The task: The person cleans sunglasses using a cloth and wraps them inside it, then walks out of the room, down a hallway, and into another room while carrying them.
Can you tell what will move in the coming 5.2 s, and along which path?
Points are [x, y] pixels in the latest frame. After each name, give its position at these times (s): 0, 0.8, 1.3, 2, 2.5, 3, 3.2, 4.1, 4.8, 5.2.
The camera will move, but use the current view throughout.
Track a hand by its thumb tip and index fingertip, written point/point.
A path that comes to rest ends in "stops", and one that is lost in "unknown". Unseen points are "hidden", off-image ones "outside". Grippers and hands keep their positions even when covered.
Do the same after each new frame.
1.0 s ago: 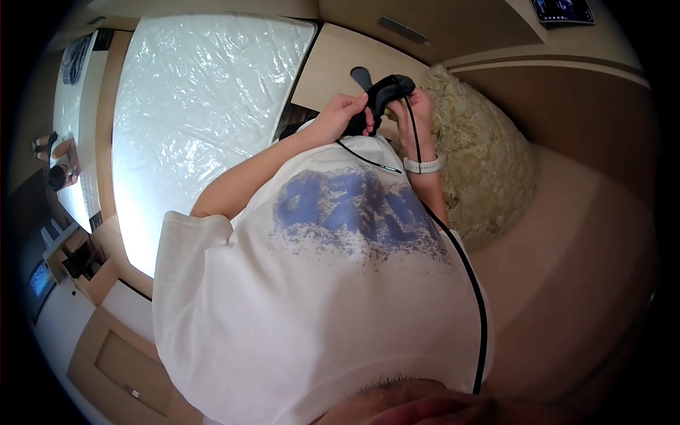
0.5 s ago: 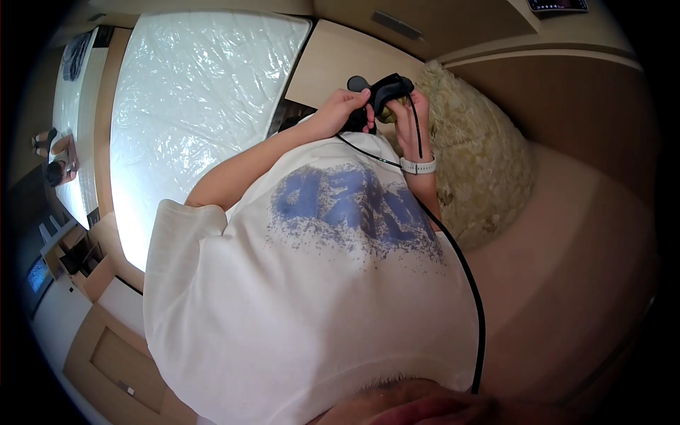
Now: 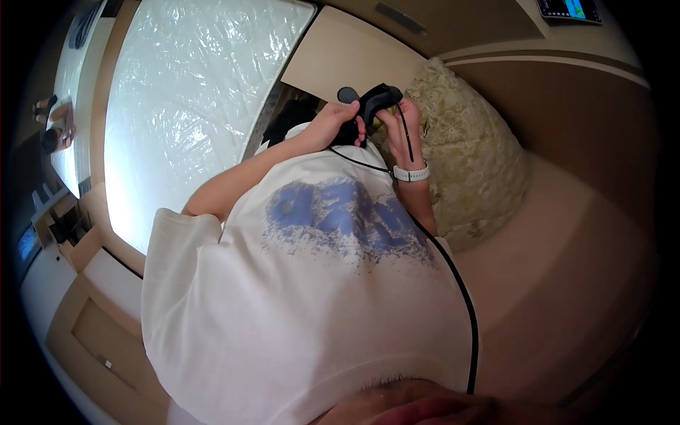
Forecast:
black sunglasses: [364, 112] [345, 109] [323, 111] [302, 113] [318, 119] [294, 130] [291, 134] [275, 130] [254, 128] [266, 120]
gray and yellow cleaning cloth: [381, 100] [356, 93] [327, 93] [316, 86] [342, 92] [307, 106] [300, 103] [264, 105] [259, 89] [284, 81]
left hand: [359, 102]/[359, 132] [335, 99]/[345, 127] [316, 105]/[336, 130] [288, 108]/[309, 128] [306, 109]/[319, 135] [278, 127]/[298, 146] [278, 137]/[302, 155] [260, 130]/[288, 144] [235, 127]/[268, 143] [242, 118]/[277, 132]
right hand: [375, 106]/[376, 97] [352, 106]/[349, 97] [331, 110]/[326, 103] [312, 92]/[309, 90] [339, 105]/[333, 96] [305, 123]/[298, 119] [301, 122]/[292, 117] [277, 115]/[270, 109] [263, 104]/[252, 95] [277, 94]/[272, 85]

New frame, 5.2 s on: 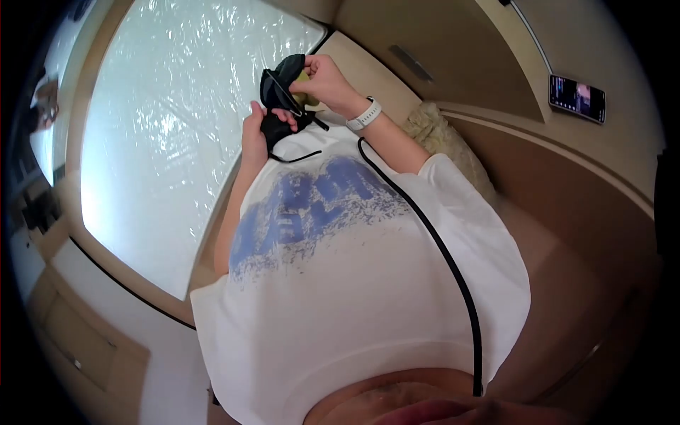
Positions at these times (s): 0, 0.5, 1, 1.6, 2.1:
black sunglasses: [273, 107] [297, 98] [289, 105] [298, 105] [297, 108]
gray and yellow cleaning cloth: [294, 76] [327, 64] [312, 73] [306, 69] [298, 83]
left hand: [253, 102]/[280, 120] [280, 91]/[299, 119] [272, 98]/[294, 124] [283, 94]/[303, 121] [281, 94]/[301, 121]
right hand: [287, 86]/[284, 78] [318, 79]/[313, 67] [305, 91]/[297, 80] [305, 83]/[302, 76] [303, 95]/[301, 88]

